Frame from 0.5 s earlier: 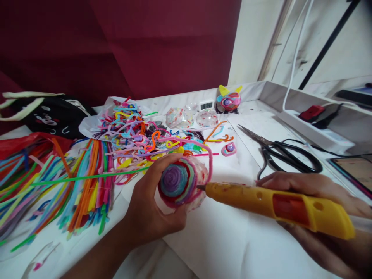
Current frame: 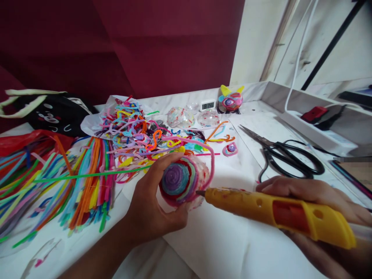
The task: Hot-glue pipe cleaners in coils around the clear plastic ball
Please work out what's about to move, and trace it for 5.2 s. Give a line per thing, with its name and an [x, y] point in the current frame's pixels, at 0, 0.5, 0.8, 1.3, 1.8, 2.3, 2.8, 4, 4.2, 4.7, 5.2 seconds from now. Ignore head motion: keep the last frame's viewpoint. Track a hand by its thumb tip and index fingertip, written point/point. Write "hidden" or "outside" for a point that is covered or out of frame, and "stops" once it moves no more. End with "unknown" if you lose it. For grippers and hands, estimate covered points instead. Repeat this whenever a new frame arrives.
clear plastic ball with colorful coils: [183, 182] [181, 181] [173, 173] [176, 180] [183, 193] [184, 191] [183, 192] [191, 206] [187, 199] [184, 193] [184, 192]
yellow hot glue gun: hidden [289, 174] [255, 180] [238, 212] stops
pink pipe cleaner: [212, 156] [207, 152] [191, 144] [198, 149] [207, 162] [214, 187] [217, 179] [224, 179] [221, 176] [211, 179] [208, 180]
left hand: [188, 198]/[182, 157] [182, 198]/[178, 154] [178, 188]/[166, 148] [181, 194]/[171, 153] [191, 212]/[185, 159] [190, 210]/[187, 162] [189, 209]/[188, 161] [185, 227]/[200, 174] [181, 221]/[197, 171] [185, 214]/[195, 169] [187, 216]/[191, 169]

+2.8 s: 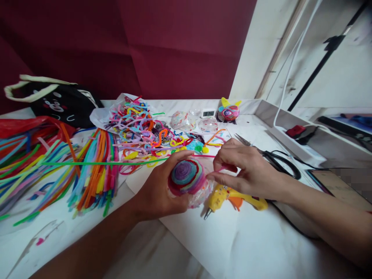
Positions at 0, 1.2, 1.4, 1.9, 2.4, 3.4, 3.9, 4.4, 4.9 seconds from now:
clear plastic ball with colorful coils: [188, 181] [194, 193] [190, 187] [187, 184] [186, 183] [187, 183] [186, 183] [186, 177] [184, 174]
pink pipe cleaner: [217, 170] [222, 173] [219, 171] [210, 175] [207, 177] [205, 181] [204, 183] [208, 178] [201, 172]
left hand: [192, 195]/[194, 155] [186, 212]/[204, 166] [183, 208]/[201, 164] [185, 203]/[197, 165] [188, 204]/[194, 165] [199, 195]/[189, 170] [197, 193]/[191, 169] [198, 189]/[194, 161] [190, 183]/[187, 156]
right hand: [210, 178]/[221, 177] [212, 187]/[218, 184] [208, 183]/[214, 181] [202, 180]/[210, 182] [201, 182]/[209, 183] [199, 185]/[207, 184] [196, 187]/[207, 186] [202, 182]/[211, 184] [216, 181]/[212, 174]

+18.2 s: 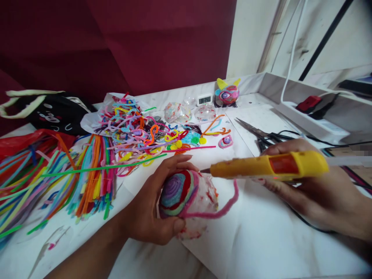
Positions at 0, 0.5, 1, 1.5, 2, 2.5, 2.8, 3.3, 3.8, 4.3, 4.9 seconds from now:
clear plastic ball with colorful coils: [188, 201] [167, 181] [171, 186] [171, 190] [174, 188] [177, 200] [181, 204] [187, 213] [197, 235] [209, 252] [174, 209]
yellow hot glue gun: [269, 167] [242, 156] [223, 190] stops
pink pipe cleaner: [220, 214] [198, 179] [204, 186] [198, 193] [195, 174] [194, 183] [197, 186] [202, 197] [215, 222] [227, 238] [192, 194]
left hand: [191, 228]/[189, 160] [170, 202]/[161, 142] [178, 207]/[168, 149] [180, 211]/[172, 151] [180, 210]/[175, 153] [184, 225]/[181, 160] [186, 236]/[182, 161] [182, 239]/[191, 164] [194, 253]/[213, 195] [205, 275]/[245, 228] [165, 224]/[192, 177]
right hand: [261, 178]/[262, 173] [244, 165]/[247, 153] [243, 178]/[231, 156] [203, 196]/[209, 199] [194, 174]/[202, 174] [194, 178]/[200, 178] [200, 179]/[199, 181] [204, 190]/[202, 194] [216, 215]/[217, 211] [232, 231]/[234, 232] [192, 191]/[197, 192]

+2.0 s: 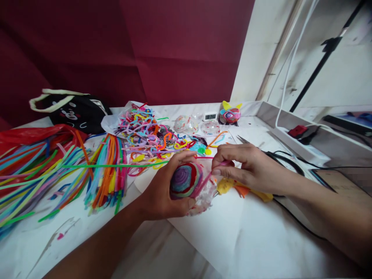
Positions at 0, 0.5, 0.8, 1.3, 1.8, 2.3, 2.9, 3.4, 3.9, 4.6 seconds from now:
clear plastic ball with colorful coils: [192, 184] [196, 192] [200, 196] [202, 206] [211, 225] [220, 240] [190, 203] [179, 191] [178, 192] [179, 187]
pink pipe cleaner: [211, 174] [210, 181] [212, 183] [214, 195] [225, 215] [233, 233] [202, 194] [194, 184] [192, 184] [190, 181]
left hand: [195, 203]/[196, 155] [200, 215]/[202, 161] [201, 224]/[203, 161] [194, 230]/[209, 165] [204, 244]/[226, 191] [214, 265]/[251, 219] [179, 218]/[208, 176] [178, 209]/[194, 167] [177, 211]/[189, 181] [187, 203]/[185, 172]
right hand: [212, 173]/[216, 174] [210, 177]/[214, 178] [214, 178]/[213, 180] [216, 189]/[214, 192] [227, 208]/[225, 209] [238, 227]/[238, 231] [204, 191]/[206, 193] [193, 184]/[198, 183] [193, 182]/[198, 183] [191, 182]/[197, 184]

